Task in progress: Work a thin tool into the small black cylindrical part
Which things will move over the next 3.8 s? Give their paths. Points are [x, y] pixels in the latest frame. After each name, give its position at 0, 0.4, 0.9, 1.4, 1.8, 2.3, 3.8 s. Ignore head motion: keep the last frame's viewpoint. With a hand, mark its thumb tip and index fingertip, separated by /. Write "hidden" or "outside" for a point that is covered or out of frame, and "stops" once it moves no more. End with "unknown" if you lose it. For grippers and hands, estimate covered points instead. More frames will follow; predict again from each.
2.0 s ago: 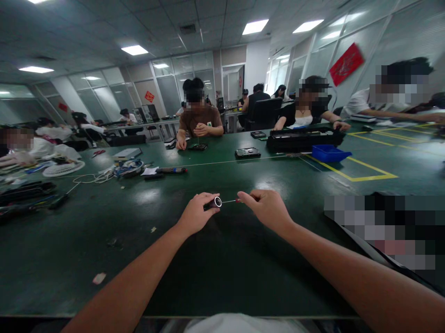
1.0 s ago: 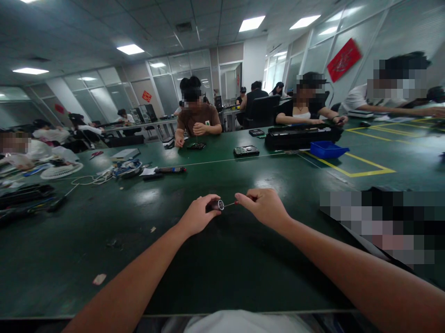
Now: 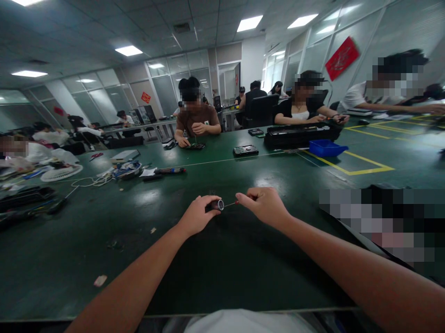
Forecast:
thin screwdriver with red handle: [236, 203] [237, 202] [235, 196] [236, 195] [238, 195] [237, 194] [241, 193]
right hand: [237, 195]/[249, 209] [237, 193]/[247, 208] [239, 193]/[237, 194] [239, 194]/[236, 193] [240, 192]/[237, 189] [241, 191]/[239, 189] [247, 183]/[245, 188]

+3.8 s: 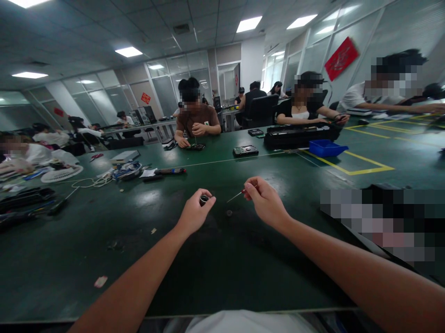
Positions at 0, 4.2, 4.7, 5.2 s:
small black cylindrical part with silver rim: hidden [119, 205] [215, 195] [214, 200]

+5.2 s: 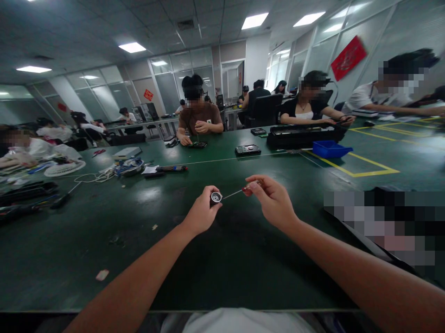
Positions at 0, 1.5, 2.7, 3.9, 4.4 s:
left hand: [220, 205]/[219, 192] [221, 209]/[225, 194] [221, 209]/[225, 194] [222, 210]/[228, 196] [223, 211]/[228, 196]
right hand: [250, 183]/[245, 182] [243, 187]/[238, 195] [243, 190]/[242, 187] stops

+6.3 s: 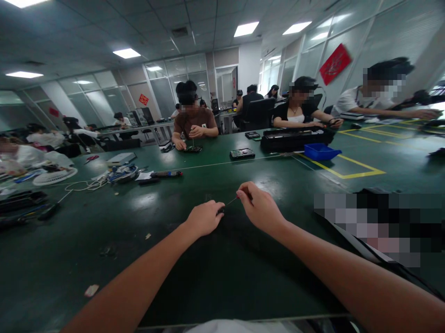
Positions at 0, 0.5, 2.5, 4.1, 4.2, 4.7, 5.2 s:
small black cylindrical part with silver rim: [218, 212] [218, 204] [61, 239] [58, 244] [56, 245] [117, 203] [221, 208]
thin screwdriver with red handle: [236, 199] [237, 195] [234, 200] [230, 205] [231, 205] [234, 189] [240, 204]
left hand: [223, 214]/[225, 207] [222, 207]/[220, 206] [57, 235]/[54, 233] [55, 237]/[51, 233] [52, 239]/[48, 235] [117, 196]/[117, 190] [224, 214]/[227, 201]
right hand: [240, 192]/[239, 194] [241, 189]/[240, 191] [238, 194]/[236, 195] [234, 198]/[232, 200] [234, 198]/[232, 199] [235, 191]/[230, 188] [239, 187]/[240, 193]

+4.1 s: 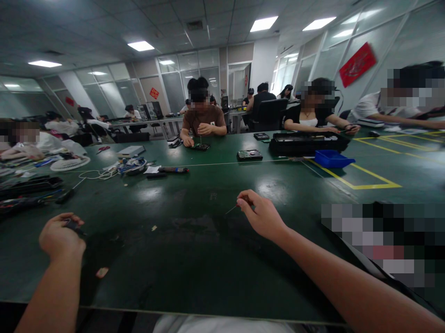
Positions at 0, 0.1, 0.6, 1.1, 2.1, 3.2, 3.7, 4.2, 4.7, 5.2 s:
small black cylindrical part with silver rim: [74, 228] [72, 228] [129, 195] [225, 208] [216, 202] stops
thin screwdriver with red handle: [236, 206] [236, 206] [241, 191] [245, 206] [239, 196] [237, 201] [238, 201] [239, 200] [239, 197] [241, 196]
left hand: [72, 221]/[69, 217] [69, 223]/[66, 219] [129, 189]/[130, 183] [228, 214]/[232, 202] [222, 208]/[223, 195] [221, 212]/[224, 199] stops
right hand: [240, 200]/[238, 202] [240, 200]/[238, 201] [241, 193]/[237, 190] [245, 189]/[247, 196] [246, 192]/[245, 195] [242, 196]/[239, 202] [243, 196]/[237, 196] [243, 198]/[240, 198] [243, 193]/[241, 194] [248, 189]/[245, 192]

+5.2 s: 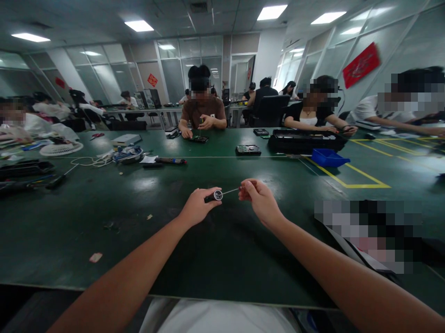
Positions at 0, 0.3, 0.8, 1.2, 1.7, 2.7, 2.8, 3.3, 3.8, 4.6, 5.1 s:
right hand: [245, 181]/[242, 185] [242, 184]/[239, 186] [239, 189]/[240, 192] [240, 188]/[235, 190] [240, 188]/[235, 187] [239, 190]/[236, 187] [239, 192]/[236, 185] [238, 192]/[235, 186] [240, 186]/[239, 188] stops

